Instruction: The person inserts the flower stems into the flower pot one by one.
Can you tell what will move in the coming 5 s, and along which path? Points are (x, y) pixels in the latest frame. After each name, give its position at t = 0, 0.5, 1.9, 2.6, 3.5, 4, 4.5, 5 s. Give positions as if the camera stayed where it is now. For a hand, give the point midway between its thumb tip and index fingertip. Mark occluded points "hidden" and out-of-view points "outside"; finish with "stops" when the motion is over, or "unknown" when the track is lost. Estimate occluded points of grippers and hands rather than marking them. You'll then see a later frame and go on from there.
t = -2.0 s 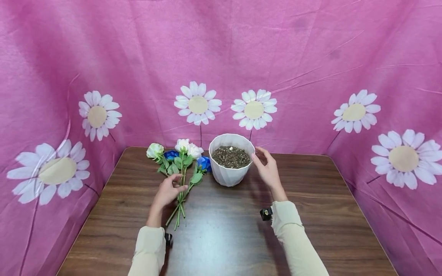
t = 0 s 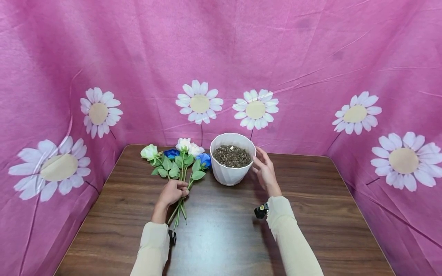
blue rose: (195, 175) (193, 167) (181, 148) (171, 137) (173, 122) (185, 112) (194, 113) (202, 114)
left hand: (191, 191) (192, 184) (188, 164) (185, 151) (189, 134) (200, 127) (206, 125) (213, 125)

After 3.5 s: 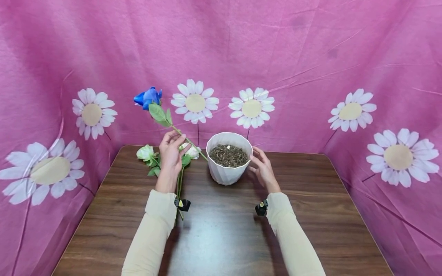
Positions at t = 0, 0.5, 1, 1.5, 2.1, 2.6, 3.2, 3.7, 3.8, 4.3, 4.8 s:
blue rose: (168, 122) (180, 112) (189, 113) (197, 114) (206, 121) (214, 120) (221, 121) (224, 123) stops
left hand: (184, 134) (195, 126) (202, 125) (209, 124) (216, 131) (220, 130) (227, 132) stops

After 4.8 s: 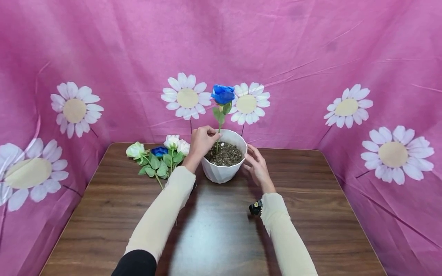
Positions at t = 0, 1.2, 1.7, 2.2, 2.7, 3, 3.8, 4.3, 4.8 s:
white rose: (172, 163) (172, 163) (172, 163) (172, 163) (171, 167) (171, 166) (162, 151) (160, 149) (160, 146)
left hand: (223, 132) (178, 144) (171, 160) (174, 171) (177, 174) (176, 172) (169, 155) (169, 149) (169, 146)

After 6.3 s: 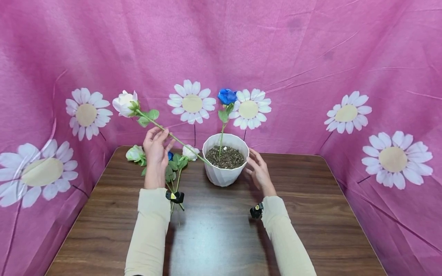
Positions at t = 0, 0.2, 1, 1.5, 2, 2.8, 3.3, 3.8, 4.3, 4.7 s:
white rose: (159, 126) (159, 125) (177, 121) (187, 118) (193, 117) (201, 116) (212, 115) (221, 115) (224, 116) (225, 117)
left hand: (167, 128) (167, 126) (189, 127) (198, 125) (202, 125) (212, 125) (221, 126) (228, 128) (231, 128) (232, 128)

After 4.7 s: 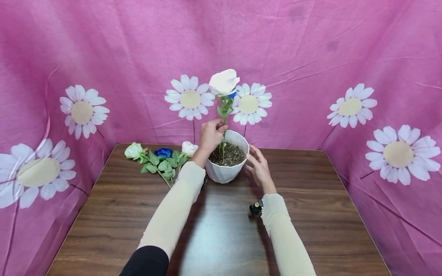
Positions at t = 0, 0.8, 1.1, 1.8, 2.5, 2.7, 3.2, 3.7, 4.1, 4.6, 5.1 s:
pale green rose: (153, 166) (153, 166) (153, 166) (153, 166) (153, 166) (153, 166) (153, 166) (153, 166) (150, 166) (150, 167) (144, 158)
left hand: (231, 124) (231, 126) (225, 125) (232, 127) (206, 128) (192, 131) (166, 150) (165, 170) (165, 177) (164, 171) (159, 161)

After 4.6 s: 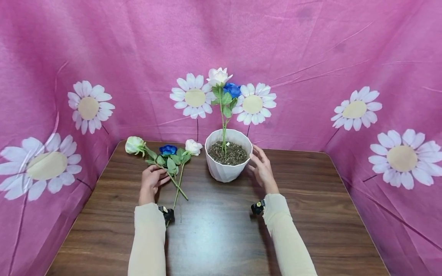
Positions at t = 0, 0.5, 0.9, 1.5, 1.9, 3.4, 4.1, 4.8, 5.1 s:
pale green rose: (157, 163) (152, 155) (153, 146) (155, 134) (159, 130) (186, 106) (205, 107) (217, 106) (222, 107)
left hand: (167, 169) (163, 159) (165, 152) (171, 144) (173, 139) (200, 122) (211, 125) (219, 127) (221, 129)

